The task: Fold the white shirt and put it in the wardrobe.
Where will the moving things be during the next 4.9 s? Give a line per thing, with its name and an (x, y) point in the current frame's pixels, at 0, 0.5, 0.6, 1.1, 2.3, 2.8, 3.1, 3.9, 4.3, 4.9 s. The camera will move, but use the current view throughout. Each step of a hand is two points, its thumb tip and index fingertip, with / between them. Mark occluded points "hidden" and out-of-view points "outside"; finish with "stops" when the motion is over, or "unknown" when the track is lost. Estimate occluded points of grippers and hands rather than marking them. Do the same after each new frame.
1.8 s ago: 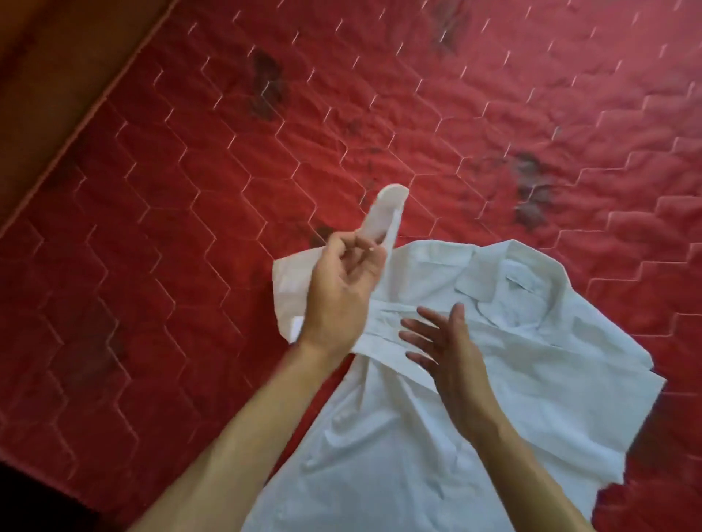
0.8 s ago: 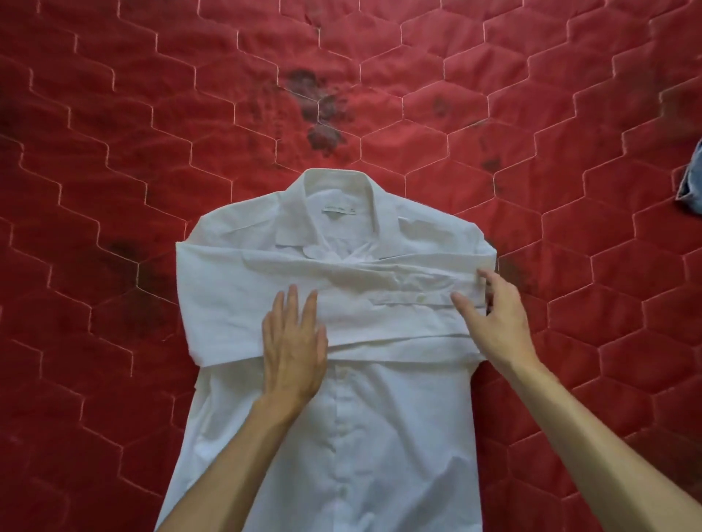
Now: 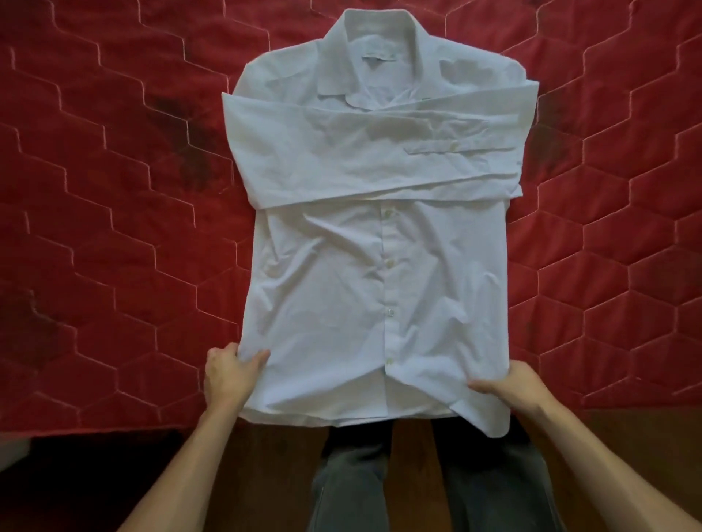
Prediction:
white shirt: (382, 236) (382, 231) (381, 202) (384, 131) (418, 117) (383, 216) (317, 214) (308, 250) (295, 215) (286, 184)
left hand: (267, 351)/(242, 355) (237, 289)/(238, 268) (219, 234)/(231, 218) (260, 105)/(221, 83) (192, 88)/(193, 89) (267, 255)/(258, 261) (273, 281)/(260, 272) (264, 305)/(256, 329) (223, 251)/(234, 253) (260, 180)/(201, 193)
right hand: (466, 387)/(478, 370) (507, 278)/(502, 280) (520, 219)/(516, 222) (508, 135)/(543, 124) (618, 112)/(597, 107) (490, 225)/(488, 215) (328, 256)/(306, 205) (361, 299)/(362, 303) (362, 197)/(377, 197) (300, 166)/(331, 132)

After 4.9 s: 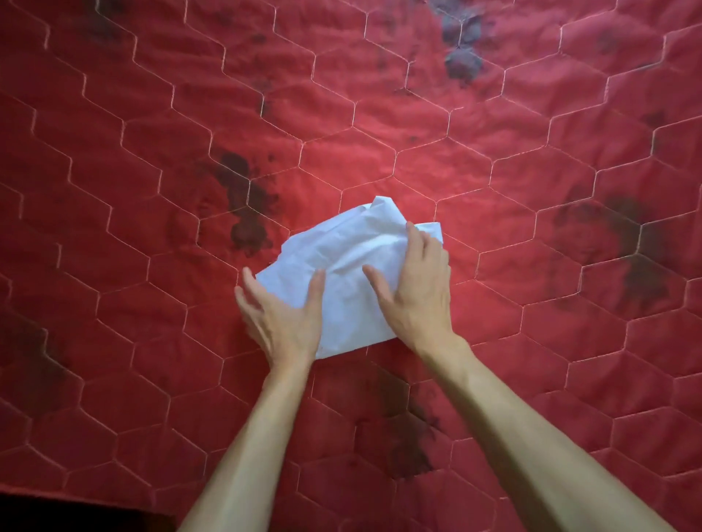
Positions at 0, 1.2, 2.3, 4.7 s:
white shirt: (349, 280) (382, 284) hidden hidden
left hand: (323, 272)/(252, 269) (337, 275)/(281, 263) unknown
right hand: (371, 266)/(409, 230) (436, 306)/(468, 283) unknown

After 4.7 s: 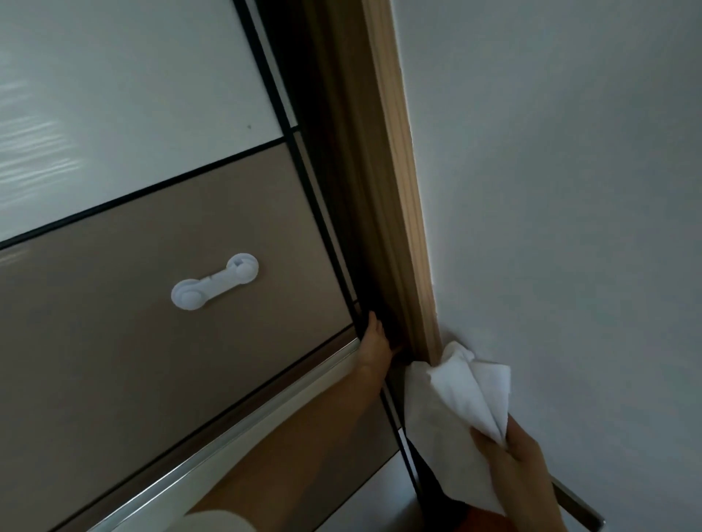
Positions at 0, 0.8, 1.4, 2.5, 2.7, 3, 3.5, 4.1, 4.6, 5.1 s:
white shirt: (455, 422) (314, 482) outside (11, 520) (23, 484) (73, 505) (74, 496) (56, 505) outside hidden
sliding wardrobe door: (175, 318) outside outside outside outside stops
left hand: (372, 371)/(389, 333) (255, 471)/(263, 441) outside outside outside outside outside outside outside unknown
right hand: (466, 432)/(481, 410) (355, 464)/(351, 438) outside/(178, 514) (57, 489)/(70, 462) (75, 451)/(76, 442) (138, 492)/(167, 449) (117, 505)/(126, 501) (115, 509)/(126, 495) outside unknown

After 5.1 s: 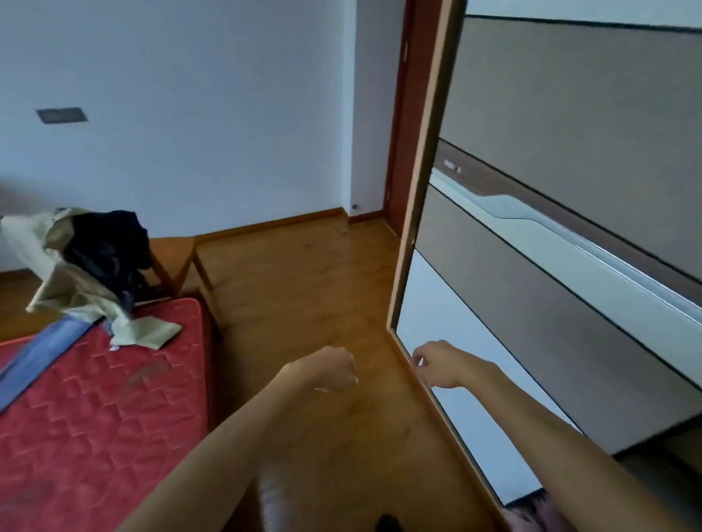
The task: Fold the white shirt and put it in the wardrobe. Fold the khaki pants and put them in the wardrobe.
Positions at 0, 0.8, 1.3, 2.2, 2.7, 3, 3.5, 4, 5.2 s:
khaki pants: (71, 280) (71, 280) (71, 280) (72, 261) (50, 301) outside (12, 307) outside outside
black garment: (110, 252) (110, 252) (110, 252) (110, 252) (58, 227) (6, 237) outside outside outside
left hand: (355, 377)/(352, 374) (118, 328)/(123, 329) (62, 296)/(64, 303) (22, 235)/(37, 239) outside outside outside outside outside
right hand: (414, 367)/(412, 368) (206, 293)/(204, 298) (136, 261)/(137, 265) (35, 225)/(39, 235) outside outside outside outside outside

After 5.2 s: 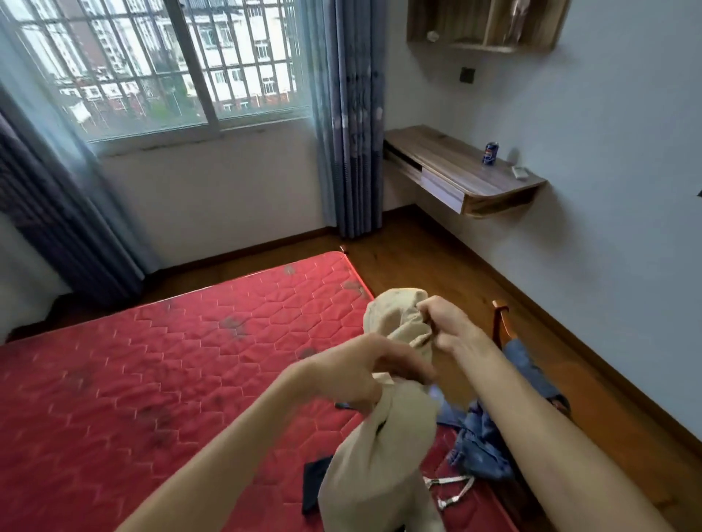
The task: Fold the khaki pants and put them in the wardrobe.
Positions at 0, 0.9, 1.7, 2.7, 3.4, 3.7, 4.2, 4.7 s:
khaki pants: (386, 422) (399, 357) (404, 322) (418, 329) (338, 271) (348, 219) (325, 210) (298, 224)
left hand: (382, 394)/(431, 375) (377, 278)/(392, 269) (344, 377)/(326, 310) (325, 280)/(310, 280) (255, 162)/(236, 175) (277, 71)/(275, 76) outside (226, 104)/(219, 87)
right hand: (416, 320)/(412, 317) (414, 263)/(411, 270) (425, 165)/(419, 156) (504, 200)/(522, 220) (442, 113)/(450, 147) outside/(372, 50) outside outside

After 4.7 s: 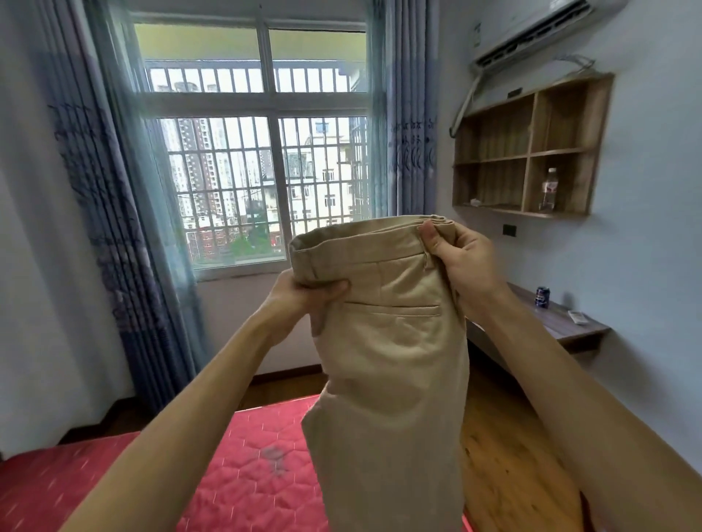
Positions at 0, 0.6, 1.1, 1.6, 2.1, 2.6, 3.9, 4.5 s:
khaki pants: (386, 373) (241, 399) (93, 344) (43, 406) outside outside outside outside
left hand: (352, 290)/(342, 273) (201, 279)/(198, 303) (6, 188)/(19, 185) outside outside outside outside outside
right hand: (422, 227)/(413, 230) (291, 255)/(292, 263) (146, 189)/(140, 186) (143, 291)/(139, 292) outside outside outside outside

